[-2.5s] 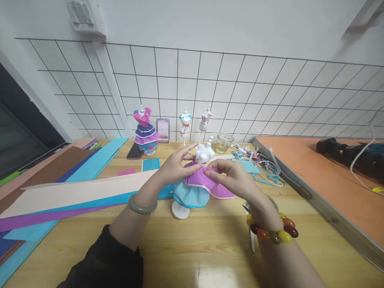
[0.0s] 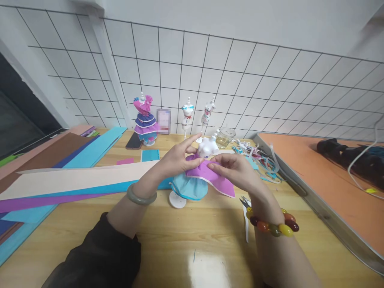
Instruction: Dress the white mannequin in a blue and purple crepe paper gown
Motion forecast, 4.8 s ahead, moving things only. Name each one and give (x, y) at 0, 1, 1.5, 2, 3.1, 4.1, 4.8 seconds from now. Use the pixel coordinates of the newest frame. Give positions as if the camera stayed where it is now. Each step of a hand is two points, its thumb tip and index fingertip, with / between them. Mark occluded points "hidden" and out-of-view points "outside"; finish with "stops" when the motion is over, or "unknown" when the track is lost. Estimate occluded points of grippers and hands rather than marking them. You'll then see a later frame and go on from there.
white mannequin with blue paper skirt: (194, 173) (194, 174) (193, 171) (195, 180) (199, 182) stops
purple crepe paper with white trim: (209, 175) (196, 164) (192, 159) (201, 180) (208, 184) (209, 178) (211, 177)
left hand: (205, 161)/(202, 134) (200, 151)/(189, 132) (197, 147)/(185, 132) (203, 166)/(202, 134) (206, 167)/(207, 134) (207, 165)/(208, 137) (209, 165)/(208, 137)
right hand: (208, 166)/(209, 169) (204, 168)/(197, 165) (201, 174)/(193, 173) (211, 161)/(207, 160) (207, 168)/(212, 175) (210, 167)/(208, 170) (210, 165)/(213, 166)

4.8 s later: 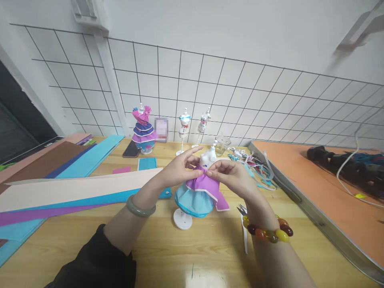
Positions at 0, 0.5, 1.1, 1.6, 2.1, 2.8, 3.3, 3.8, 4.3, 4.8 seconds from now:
purple crepe paper with white trim: (208, 186) (207, 186) (206, 187) (215, 186) (213, 193) (213, 195) (211, 193) (211, 191) (206, 188) (209, 191)
left hand: (205, 173)/(203, 146) (208, 172)/(205, 147) (207, 171)/(201, 145) (205, 169)/(199, 141) (206, 175)/(203, 142) (210, 180)/(213, 149) (211, 181)/(215, 150) (210, 179)/(213, 151) (212, 177)/(213, 151) (212, 180)/(214, 148)
right hand: (206, 173)/(209, 175) (206, 173)/(211, 175) (208, 173)/(208, 175) (225, 184)/(223, 185) (210, 180)/(209, 181) (212, 180)/(214, 184) (213, 182)/(213, 181) (213, 178)/(215, 181) (212, 177)/(213, 181) (216, 179)/(215, 182)

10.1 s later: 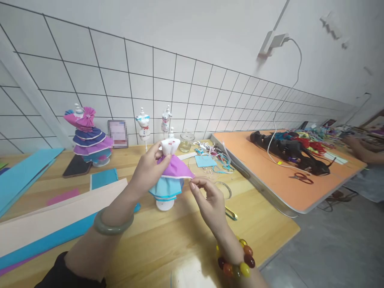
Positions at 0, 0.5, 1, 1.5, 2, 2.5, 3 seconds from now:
purple crepe paper with white trim: (176, 168) (183, 175) (183, 175) (183, 175) (178, 172) (177, 174) (174, 179)
yellow-handled thread snips: (230, 214) (230, 214) (230, 214) (230, 214) (218, 207) (230, 204) (233, 213)
left hand: (174, 155)/(173, 142) (177, 165)/(174, 145) (174, 170)/(178, 157) (172, 168)/(176, 155) (168, 164)/(166, 141) (171, 166)/(168, 140) (170, 172)/(167, 142)
right hand: (191, 184)/(189, 184) (182, 187)/(178, 194) (186, 190)/(189, 196) (168, 194)/(173, 204) (220, 211)/(218, 213) (236, 209)/(231, 204) (238, 215)/(234, 212)

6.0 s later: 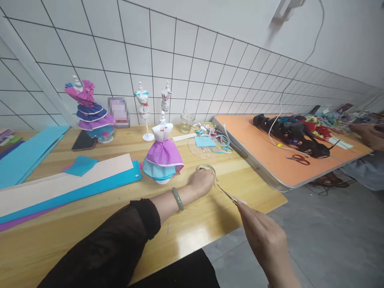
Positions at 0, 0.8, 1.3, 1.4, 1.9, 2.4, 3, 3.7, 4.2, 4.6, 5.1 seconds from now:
white mannequin with blue paper skirt: (163, 153) (168, 156) (171, 156) (170, 155) (167, 164) (169, 166) (169, 168) (170, 170) (172, 170) stops
purple crepe paper with white trim: (164, 153) (174, 154) (180, 156) (180, 155) (178, 158) (179, 162) (179, 162) (180, 166) (182, 168) stops
yellow-handled thread snips: (232, 199) (210, 188) (179, 188) (179, 187) (179, 188) (182, 188) (181, 186) (182, 185) (183, 185) (184, 182) (184, 181)
left hand: (210, 179)/(212, 181) (159, 152)/(150, 133) (164, 143)/(166, 137) (163, 142)/(165, 137) (162, 146)/(166, 139) (165, 150)/(169, 142) (166, 149)/(170, 138) (169, 153)/(173, 138) (169, 154)/(174, 137) stops
right hand: (246, 216)/(234, 204) (205, 196)/(200, 192) (178, 182)/(173, 185) (178, 181)/(172, 183) (178, 178)/(171, 183) (181, 178)/(171, 182) (181, 178)/(172, 183) (181, 175)/(179, 197) (182, 173)/(179, 197) stops

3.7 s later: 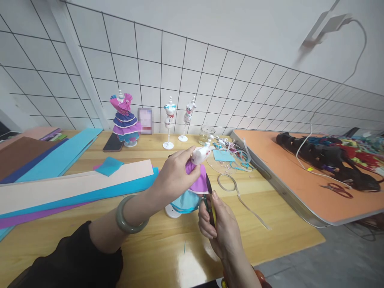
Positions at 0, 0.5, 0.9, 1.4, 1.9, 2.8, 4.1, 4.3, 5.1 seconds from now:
white mannequin with blue paper skirt: (188, 181) (190, 182) (189, 185) (189, 184) (189, 184) (187, 183) (190, 174) (191, 173) (187, 168)
purple crepe paper with white trim: (198, 178) (200, 181) (199, 183) (199, 183) (199, 184) (196, 182) (193, 171) (193, 170) (190, 164)
yellow-handled thread snips: (210, 201) (212, 202) (212, 199) (212, 198) (213, 195) (209, 193) (210, 203) stops
left hand: (197, 165)/(201, 151) (198, 167)/(203, 151) (200, 168)/(203, 150) (201, 168)/(203, 150) (201, 168)/(202, 150) (199, 166)/(202, 150) (185, 160)/(191, 140) (182, 159)/(191, 143) (184, 150)/(182, 145)
right hand: (210, 191)/(205, 213) (212, 189)/(205, 214) (212, 187)/(206, 214) (212, 186)/(205, 211) (212, 185)/(206, 208) (210, 180)/(205, 203) (190, 161)/(190, 153) (187, 158)/(185, 149) (197, 167)/(199, 171)

